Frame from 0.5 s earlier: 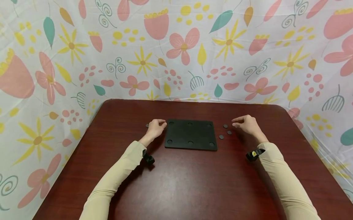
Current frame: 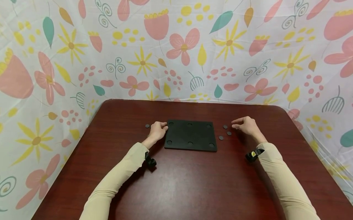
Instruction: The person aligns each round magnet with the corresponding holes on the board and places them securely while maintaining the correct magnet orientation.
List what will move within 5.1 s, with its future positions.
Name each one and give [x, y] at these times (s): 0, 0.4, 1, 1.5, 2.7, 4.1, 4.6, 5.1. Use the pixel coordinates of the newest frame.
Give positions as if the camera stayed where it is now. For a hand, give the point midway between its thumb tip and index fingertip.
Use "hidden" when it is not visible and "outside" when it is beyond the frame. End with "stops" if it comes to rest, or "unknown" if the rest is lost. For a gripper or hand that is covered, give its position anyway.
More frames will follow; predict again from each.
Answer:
round dark gray magnet: [225, 127] [225, 127] [225, 127] [225, 127] [224, 127] [218, 121] [212, 121] [207, 120]
right hand: [238, 124] [238, 124] [234, 126] [232, 127] [231, 126] [224, 121] [218, 121] [213, 121]

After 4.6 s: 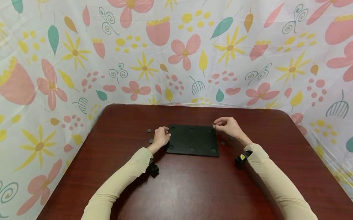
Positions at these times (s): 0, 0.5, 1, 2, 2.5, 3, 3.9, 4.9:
round dark gray magnet: [213, 125] [208, 124] [205, 124] [194, 124] [191, 124] [188, 125] [182, 125] [179, 127]
right hand: [220, 125] [214, 125] [210, 126] [200, 125] [197, 125] [194, 126] [189, 126] [185, 127]

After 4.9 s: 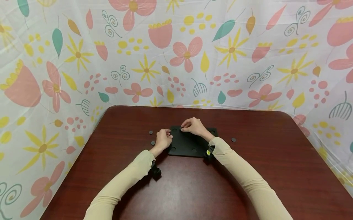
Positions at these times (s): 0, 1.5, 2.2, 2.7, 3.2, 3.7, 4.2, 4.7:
right hand: [187, 128] [182, 130] [181, 130] [184, 127] [192, 126] [200, 128] [206, 128] [216, 130]

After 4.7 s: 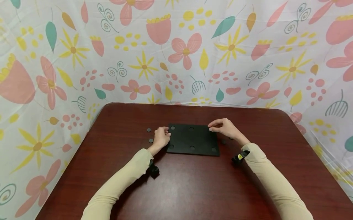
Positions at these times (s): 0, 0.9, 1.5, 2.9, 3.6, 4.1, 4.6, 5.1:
round dark gray magnet: [232, 137] [232, 137] [232, 137] [232, 137] [232, 138] [232, 135] [229, 129] [224, 125]
right hand: [215, 128] [228, 131] [231, 134] [236, 137] [238, 139] [239, 134] [236, 129] [230, 126]

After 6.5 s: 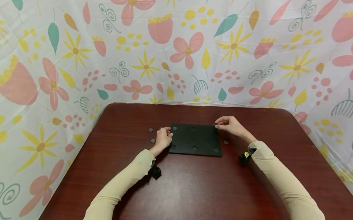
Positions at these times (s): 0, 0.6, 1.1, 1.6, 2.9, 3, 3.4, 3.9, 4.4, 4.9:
round dark gray magnet: [215, 125] [211, 125] [209, 124] [207, 125] [200, 124] [200, 124] [198, 125] [195, 126] stops
right hand: [221, 125] [217, 125] [214, 125] [212, 125] [206, 125] [205, 125] [203, 126] [201, 127] [201, 128] [199, 128]

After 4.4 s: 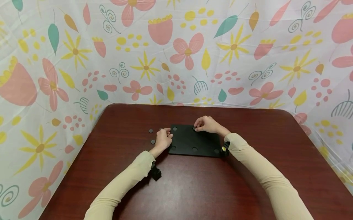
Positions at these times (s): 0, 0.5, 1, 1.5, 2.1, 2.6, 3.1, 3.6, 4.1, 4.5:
right hand: [201, 129] [199, 129] [200, 129] [200, 130] [203, 128] [208, 128] [212, 129] [219, 130] [225, 133] [229, 136]

